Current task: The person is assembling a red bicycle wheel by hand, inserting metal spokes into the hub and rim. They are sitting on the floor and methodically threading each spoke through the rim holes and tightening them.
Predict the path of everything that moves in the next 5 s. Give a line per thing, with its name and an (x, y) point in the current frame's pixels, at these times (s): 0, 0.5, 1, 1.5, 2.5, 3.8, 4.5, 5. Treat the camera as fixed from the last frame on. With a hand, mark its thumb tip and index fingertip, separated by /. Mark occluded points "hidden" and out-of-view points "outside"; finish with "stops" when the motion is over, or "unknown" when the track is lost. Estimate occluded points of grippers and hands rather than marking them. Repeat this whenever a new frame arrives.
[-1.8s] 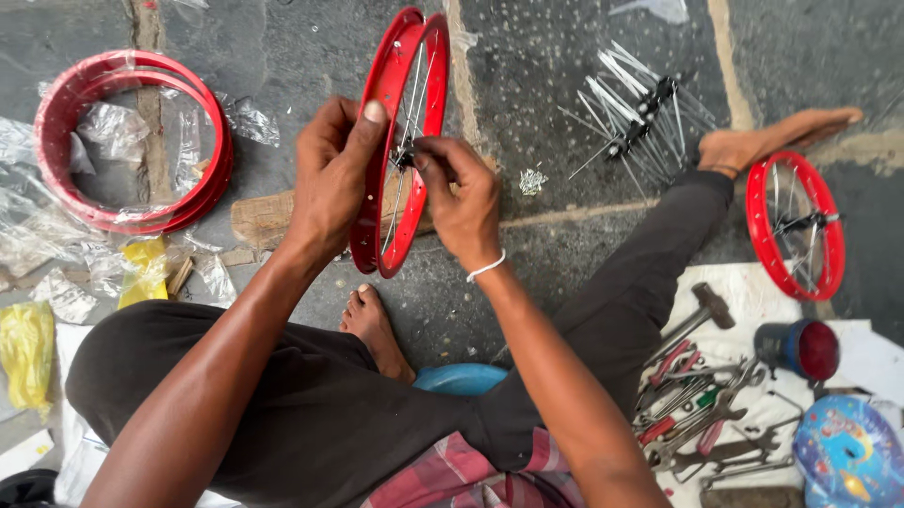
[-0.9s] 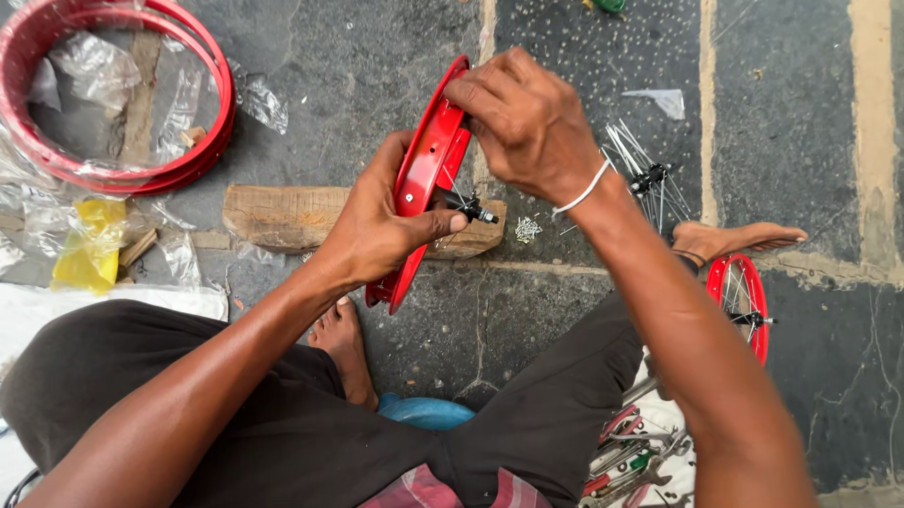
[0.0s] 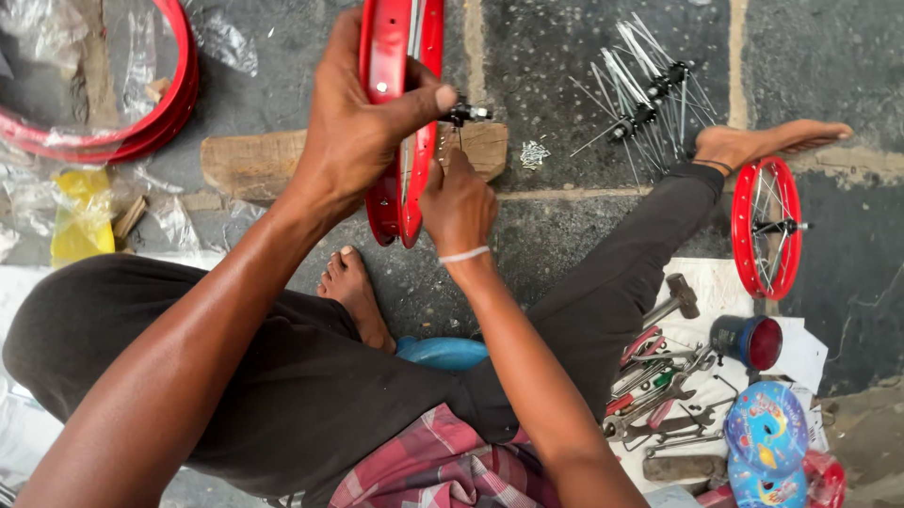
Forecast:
red bicycle wheel with black hub and spokes: (404, 107) (394, 107) (404, 99) (419, 95) (400, 104) (401, 103) (377, 153) (376, 156)
left hand: (455, 99)/(405, 18) (442, 85)/(398, 24) (396, 63)/(406, 46) (425, 101)/(425, 75) (437, 168)/(426, 67) (436, 167)/(427, 77) (421, 185)/(419, 121) (425, 184)/(422, 112)
right hand: (435, 161)/(447, 156) (441, 164)/(445, 149) (439, 105)/(432, 95) (442, 121)/(432, 124) (480, 128)/(482, 114) (455, 40)/(448, 35) (422, 101)/(426, 88) (423, 100)/(430, 86)

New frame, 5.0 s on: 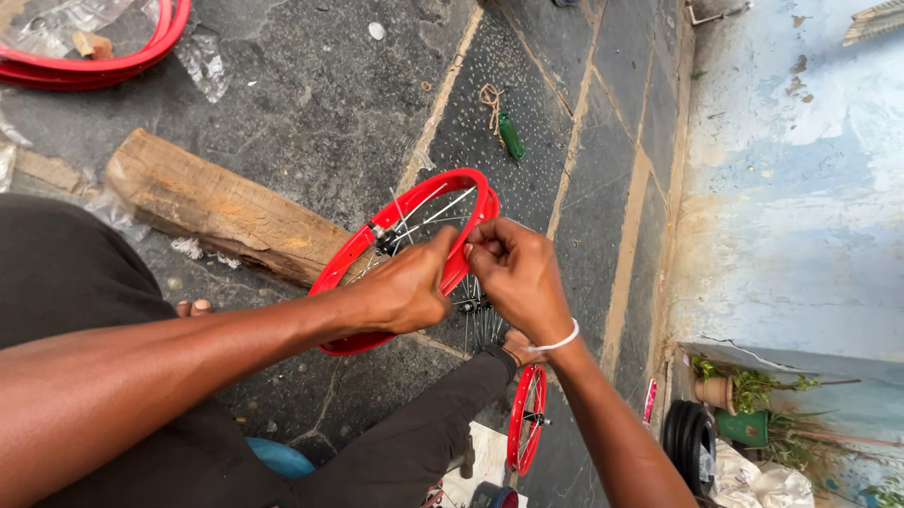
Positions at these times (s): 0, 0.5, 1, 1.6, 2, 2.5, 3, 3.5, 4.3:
red bicycle wheel with black hub and spokes: (404, 257) (406, 259) (429, 253) (419, 246) (419, 241) (423, 240) (429, 243) (431, 246) (455, 236)
left hand: (437, 299)/(448, 244) (429, 295)/(448, 246) (444, 294)/(461, 239) (458, 209)/(449, 184) (444, 210)/(457, 178) (419, 198)/(421, 202) (424, 203)/(432, 207) (439, 201)/(444, 212) (448, 259)/(447, 207)
right hand: (476, 248)/(481, 241) (467, 249)/(474, 244) (472, 242)/(486, 245) (435, 263)/(430, 252) (410, 236)/(400, 229) (416, 238)/(414, 234) (421, 241)/(417, 238) (422, 240)/(418, 232) (464, 220)/(453, 210)

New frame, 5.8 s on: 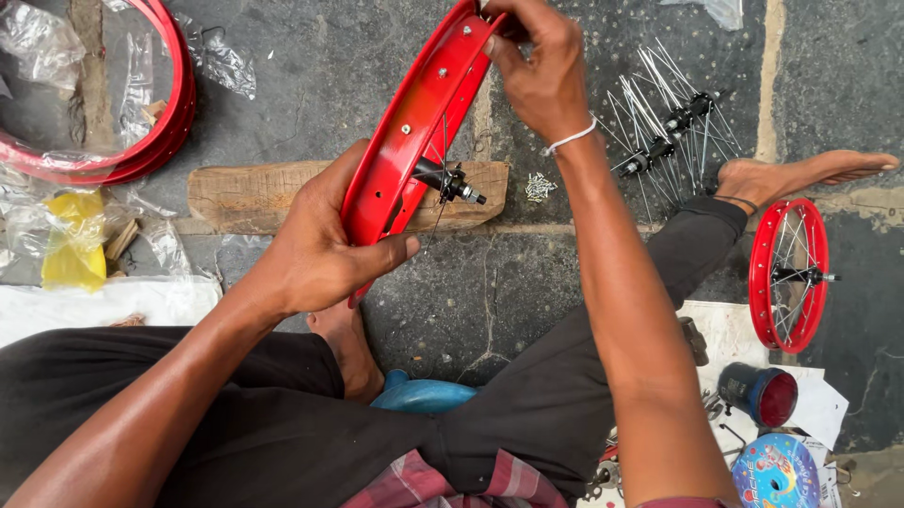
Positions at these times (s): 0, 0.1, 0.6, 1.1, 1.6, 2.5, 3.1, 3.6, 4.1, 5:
red bicycle wheel with black hub and spokes: (420, 148) (416, 147) (421, 152) (406, 148) (403, 107) (337, 165) (337, 175) (350, 169) (406, 162) (408, 143)
left hand: (413, 246)/(413, 159) (411, 243)/(410, 156) (415, 248)/(413, 154) (412, 236)/(396, 143) (425, 232)/(399, 152) (424, 221)/(395, 166) (410, 212)/(401, 174) (403, 210)/(402, 161) (354, 148)/(357, 109) (310, 153)/(317, 102)
right hand: (492, 38)/(489, 21) (489, 77)/(484, 50) (474, 91)/(476, 55) (473, 133)/(469, 112) (556, 169)/(559, 158) (378, 181)/(363, 131) (371, 189)/(380, 179) (378, 179)/(391, 168) (389, 158)/(369, 162) (333, 171)/(322, 165)

